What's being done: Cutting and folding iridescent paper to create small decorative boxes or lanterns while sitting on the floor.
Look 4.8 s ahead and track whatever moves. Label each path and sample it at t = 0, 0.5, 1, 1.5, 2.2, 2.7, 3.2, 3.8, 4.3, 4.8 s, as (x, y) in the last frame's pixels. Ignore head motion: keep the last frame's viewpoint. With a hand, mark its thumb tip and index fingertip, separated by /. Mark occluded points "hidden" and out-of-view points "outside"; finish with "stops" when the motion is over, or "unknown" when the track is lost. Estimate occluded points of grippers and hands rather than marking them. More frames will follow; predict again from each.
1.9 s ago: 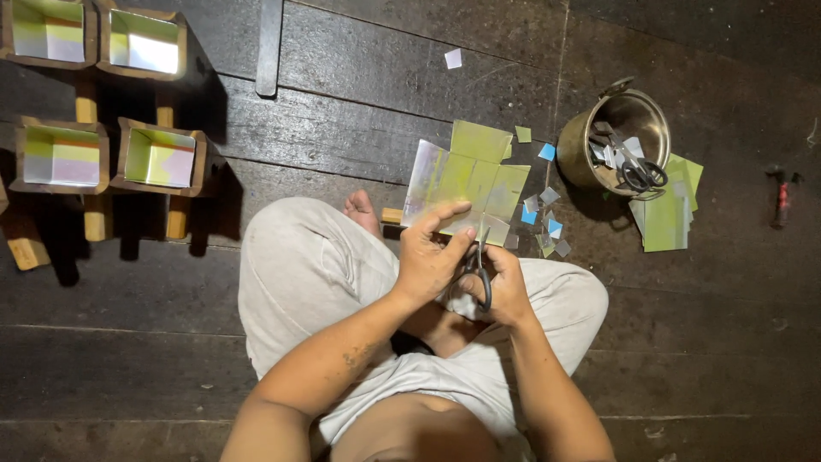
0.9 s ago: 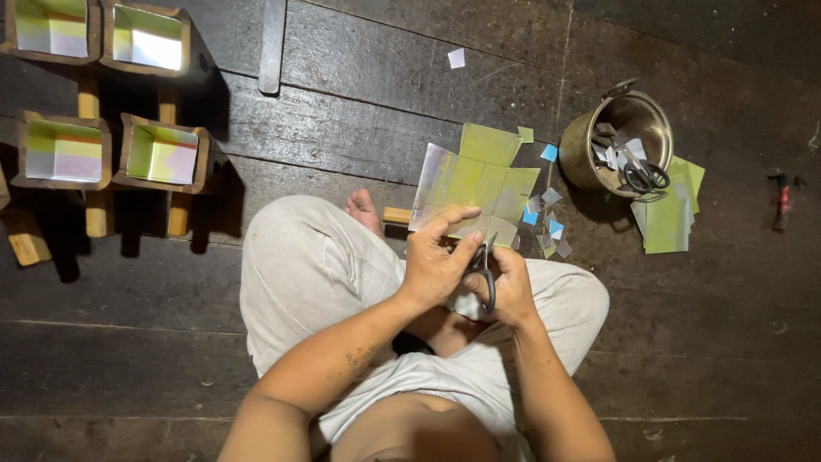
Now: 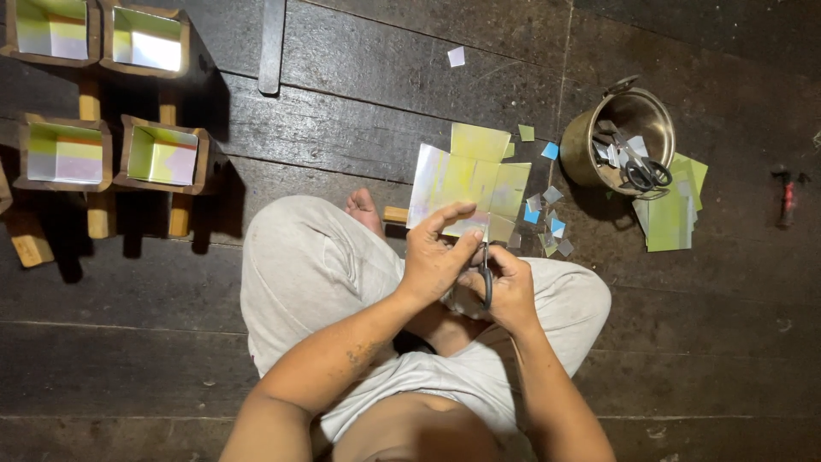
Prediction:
green iridescent cross-shaped sheet: (470, 186) (473, 189) (490, 198) (509, 207) (502, 198) (505, 196) (508, 196) (510, 192) (505, 193) (493, 189)
black-handled scissors: (485, 266) (504, 258) (527, 256) (583, 239) (480, 272) (481, 273) (484, 274) (485, 271) (485, 274) (475, 271)
left hand: (474, 233)/(471, 206) (471, 231)/(449, 194) (484, 247)/(438, 180) (463, 231)/(454, 183) (471, 241)/(460, 188) (469, 244)/(462, 190) (470, 246)/(464, 193) (473, 244)/(467, 192) (474, 245)/(465, 191) (458, 224)/(459, 195)
right hand: (452, 279)/(469, 268) (468, 276)/(497, 255) (523, 241)/(542, 236) (557, 234)/(574, 231) (456, 296)/(460, 269) (457, 292)/(463, 270) (458, 293)/(465, 268) (456, 290)/(466, 267) (454, 290)/(468, 273) (454, 306)/(459, 271)

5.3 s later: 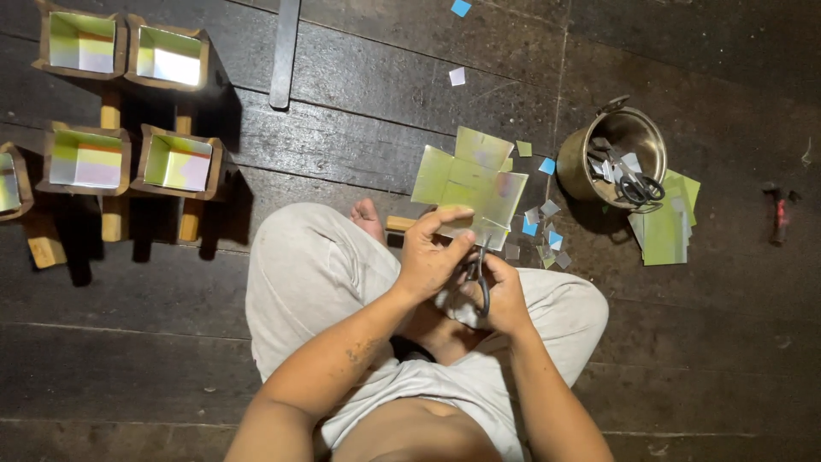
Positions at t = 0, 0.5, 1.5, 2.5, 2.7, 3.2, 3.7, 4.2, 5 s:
green iridescent cross-shaped sheet: (472, 185) (475, 189) (480, 189) (479, 191) (477, 193) (486, 201) (435, 168) (440, 167) (481, 200)
black-handled scissors: (478, 272) (486, 273) (488, 274) (487, 273) (485, 273) (546, 257) (554, 240) (551, 215) (525, 219)
left hand: (477, 238)/(474, 213) (478, 240)/(470, 213) (484, 245)/(474, 218) (477, 239)/(469, 211) (476, 240)/(466, 212) (479, 250)/(452, 196) (423, 196)/(382, 153) (426, 191)/(401, 180) (461, 220)/(426, 174)
right hand: (456, 289)/(463, 265) (465, 287)/(467, 267) (464, 288)/(472, 278) (455, 288)/(471, 276) (455, 288)/(471, 276) (506, 256)/(531, 242) (510, 257)/(542, 213) (533, 220)/(566, 205) (543, 222)/(548, 205)

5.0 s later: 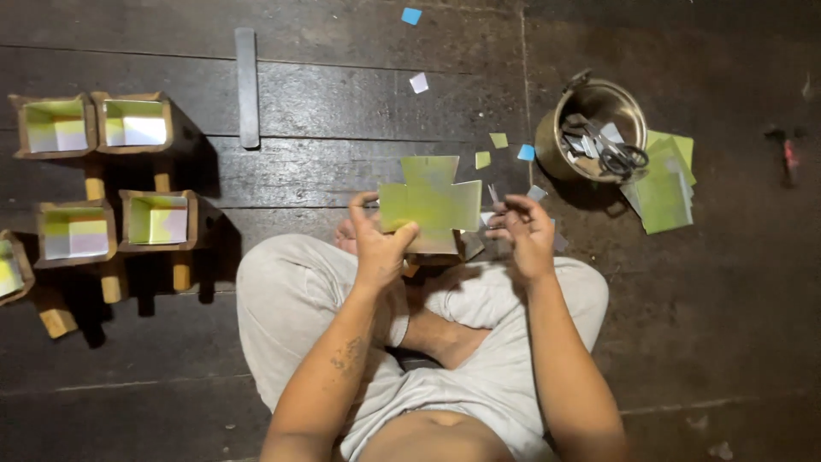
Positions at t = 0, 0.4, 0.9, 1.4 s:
green iridescent cross-shaped sheet: (430, 204) (426, 206) (418, 206) (419, 221)
left hand: (414, 227)/(372, 191) (401, 214)/(375, 188) (376, 205)/(364, 193) (368, 206)/(366, 200)
right hand: (502, 212)/(506, 194) (499, 199)/(496, 184) (447, 257)/(460, 246) (470, 239)/(472, 233)

